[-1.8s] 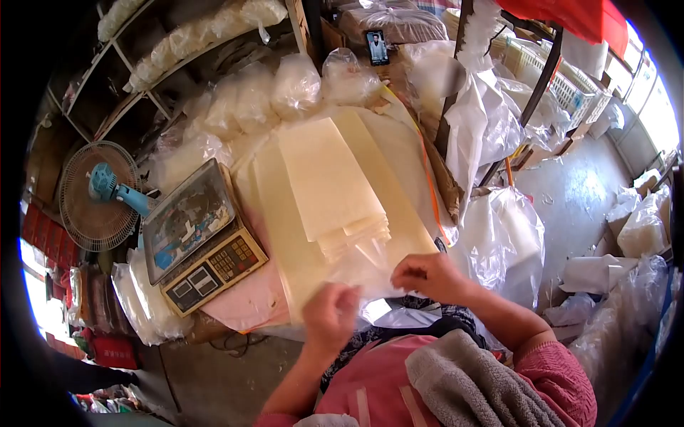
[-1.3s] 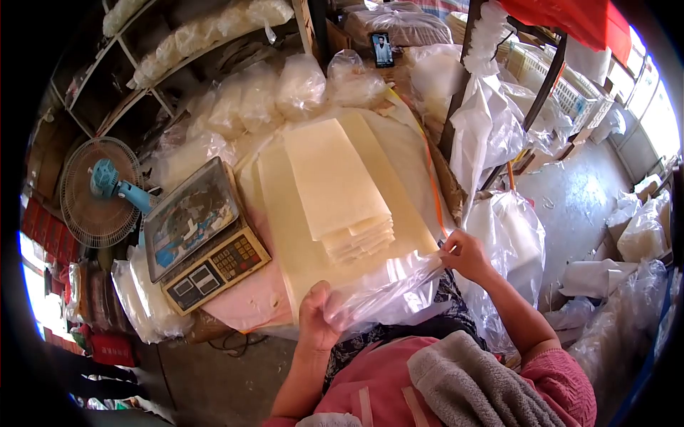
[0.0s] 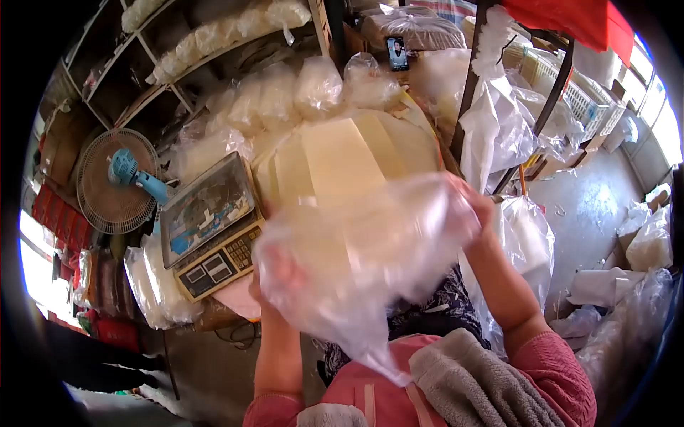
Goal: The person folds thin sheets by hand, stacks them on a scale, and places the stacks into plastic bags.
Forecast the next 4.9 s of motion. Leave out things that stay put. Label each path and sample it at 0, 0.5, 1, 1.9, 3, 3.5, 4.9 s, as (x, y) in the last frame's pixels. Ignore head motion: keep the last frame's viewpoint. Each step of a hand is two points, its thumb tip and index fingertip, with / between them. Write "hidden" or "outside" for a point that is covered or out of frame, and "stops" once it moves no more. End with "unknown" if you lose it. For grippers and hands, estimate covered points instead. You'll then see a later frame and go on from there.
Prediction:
stack of folded cream sheets: (345, 184) (345, 184) (354, 223) (376, 245) (340, 185) (337, 197) (329, 179)
clear plastic bag: (363, 262) (344, 230) (368, 293) (411, 311) (341, 190) (343, 192) (339, 195)
left hand: (283, 249)/(293, 242) (337, 236)/(332, 223) (355, 305)/(356, 295) (391, 276)/(380, 259) (312, 216)/(315, 207) (312, 107)/(312, 94) (356, 266)/(361, 264)
right hand: (455, 186)/(442, 187) (396, 226)/(404, 227) (422, 263)/(413, 265) (414, 282)/(399, 274) (384, 210)/(383, 209) (374, 149)/(374, 132) (363, 268)/(372, 256)

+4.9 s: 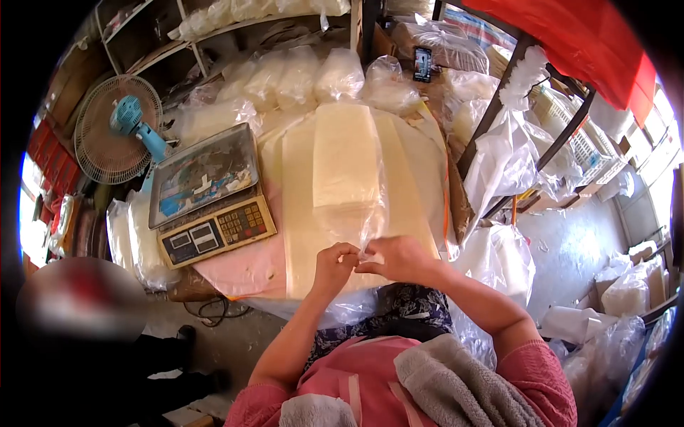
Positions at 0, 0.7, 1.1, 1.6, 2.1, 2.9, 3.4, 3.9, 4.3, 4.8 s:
stack of folded cream sheets: (347, 165) (347, 165) (347, 165) (347, 165) (352, 153) (346, 152) stops
clear plastic bag: (349, 187) (348, 184) (348, 180) (348, 184) (347, 167) stops
clear plastic bag: hidden hidden hidden hidden hidden (393, 263) (369, 301) (383, 310) (375, 314) (379, 308)
left hand: (352, 260)/(357, 259) (357, 260)/(357, 247) (354, 245)/(351, 243) (357, 248)/(355, 245) (355, 226)/(349, 212) (358, 260)/(367, 245) (346, 258)/(343, 273) (381, 285)/(375, 296) (381, 292)/(376, 296) (376, 287)/(375, 295)
right hand: (362, 263)/(372, 253) (361, 256)/(355, 244) (363, 247)/(367, 232) (365, 255)/(368, 248) (495, 188)/(502, 185) (445, 248)/(440, 230) (397, 272)/(402, 276) (384, 297)/(395, 292) (380, 303)/(389, 297) (384, 298)/(394, 296)

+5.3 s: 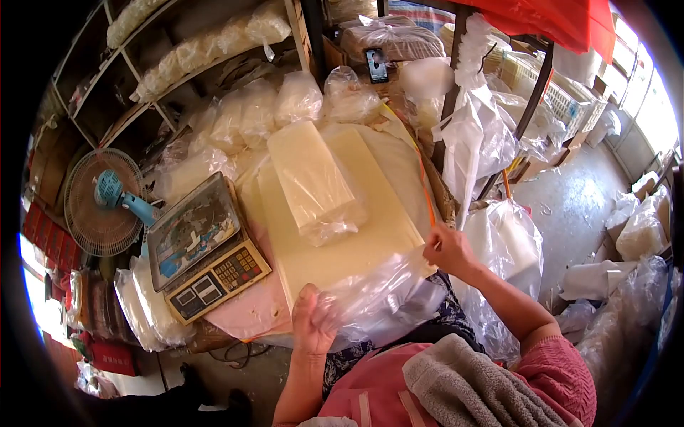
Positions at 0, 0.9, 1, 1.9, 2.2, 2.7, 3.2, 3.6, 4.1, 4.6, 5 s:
stack of folded cream sheets: (312, 179) (312, 179) (312, 179) (312, 179) (341, 214) (328, 193) (343, 238) (334, 180) (327, 201) stops
clear plastic bag: (317, 190) (317, 190) (317, 190) (317, 190) (345, 214) (329, 193) (343, 239) (334, 180) (327, 201) stops
clear plastic bag: (376, 297) (372, 296) (366, 289) (350, 235) (429, 190) (332, 170) (353, 236) (333, 174) (331, 207) (332, 206) (334, 222)
left hand: (315, 300)/(312, 296) (347, 297)/(344, 279) (290, 288)/(296, 289) (328, 245)/(325, 253) (332, 274)/(347, 276) (293, 231)/(299, 231) (320, 250)/(319, 248) (298, 127)/(318, 111) (341, 275)/(340, 272) (349, 280)/(353, 273) (349, 291)/(352, 290)
right hand: (426, 247)/(426, 243) (393, 306)/(409, 300) (423, 264)/(424, 265) (370, 221)/(372, 221) (418, 192)/(400, 198) (380, 201)/(369, 201) (376, 209)/(372, 208) (396, 202)/(387, 199) (380, 300)/(369, 291) (355, 265)/(354, 257) (364, 308)/(372, 296)

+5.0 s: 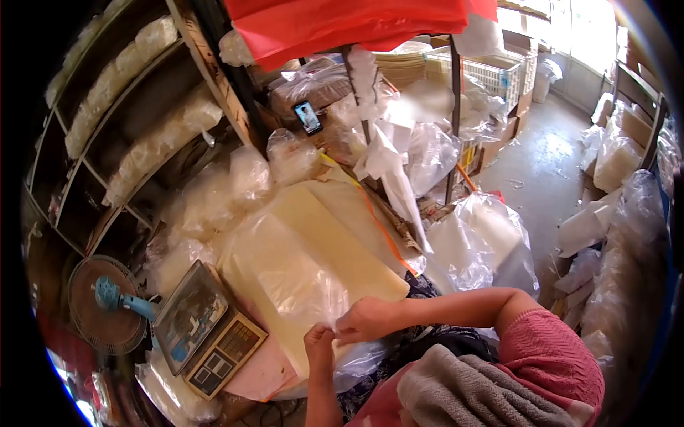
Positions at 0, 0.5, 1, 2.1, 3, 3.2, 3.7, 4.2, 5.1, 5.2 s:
stack of folded cream sheets: (286, 267) (286, 267) (286, 267) (283, 269) (457, 222) (505, 219) (500, 147) hidden hidden hidden
clear plastic bag: (286, 267) (286, 267) (286, 267) (283, 269) (457, 222) (505, 219) (500, 147) hidden hidden hidden
clear plastic bag: (296, 280) (288, 278) (290, 278) (293, 275) (462, 222) (508, 219) (504, 144) hidden hidden hidden
left hand: (332, 333)/(333, 332) (296, 331)/(295, 328) (326, 325)/(321, 319) (278, 307)/(278, 301) (427, 282)/(409, 244) (392, 263)/(376, 240) (395, 269)/(372, 247) (392, 272)/(371, 249) (294, 342)/(276, 325) (279, 353)/(263, 340)
right hand: (341, 345)/(348, 332) (341, 317)/(335, 309) (335, 323)/(327, 312) (323, 255)/(327, 241) (496, 235)/(469, 237) (528, 236)/(513, 234) (520, 153)/(510, 150) (472, 147)/(467, 151) (496, 125)/(501, 94) (515, 131)/(521, 95)

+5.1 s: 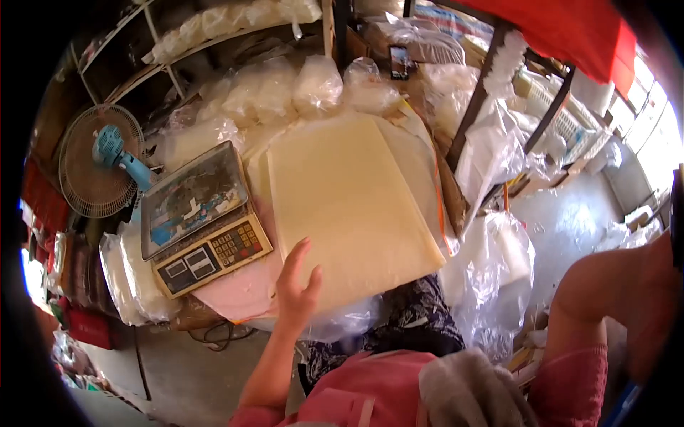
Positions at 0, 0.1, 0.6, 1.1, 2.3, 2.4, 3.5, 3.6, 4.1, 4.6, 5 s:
thin cream sheet: (347, 203) (347, 203) (345, 217) (342, 200) (343, 220) (343, 212) (331, 194) stops
left hand: (319, 271)/(307, 244) (290, 277)/(278, 256) (316, 313)/(290, 282) (310, 300)/(304, 277) (292, 256)/(276, 242) (298, 245)/(276, 225) (340, 246)/(324, 217) (342, 250)/(326, 221) (337, 259)/(325, 232) stops
right hand: (606, 169)/(615, 150) (621, 183)/(631, 162) (363, 295)/(355, 258) (346, 246)/(347, 238) (379, 187)/(385, 178) (370, 181)/(375, 174) (383, 59)/(391, 57) (376, 59)/(382, 59) (373, 190)/(376, 162) (399, 239)/(417, 211) (390, 226)/(395, 196)

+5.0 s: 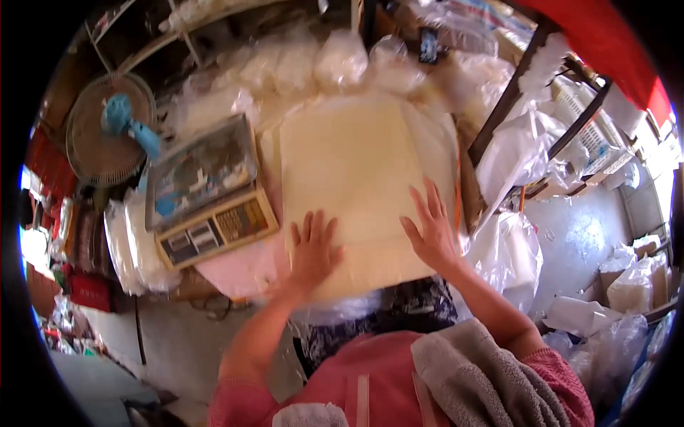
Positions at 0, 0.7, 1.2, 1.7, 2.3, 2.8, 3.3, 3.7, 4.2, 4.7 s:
thin cream sheet: (353, 176) (353, 176) (346, 169) (350, 199) (346, 204) (350, 195) (351, 218) (359, 197) (351, 199) (214, 164)
left hand: (343, 248)/(335, 218) (346, 246)/(331, 214) (295, 240)/(301, 223) (310, 251)/(302, 230) (319, 263)/(320, 245) (348, 253)/(330, 217) (313, 239)/(304, 224) (342, 205)/(323, 182) (337, 203)/(314, 176) (213, 190)/(197, 167)
right hand: (405, 220)/(413, 188) (365, 209)/(365, 187) (344, 233)/(343, 202) (406, 256)/(385, 247) (399, 234)/(401, 224) (382, 215)/(396, 180) (406, 229)/(406, 214) (394, 189)/(407, 188) (376, 204)/(376, 181) (373, 257)/(368, 242)

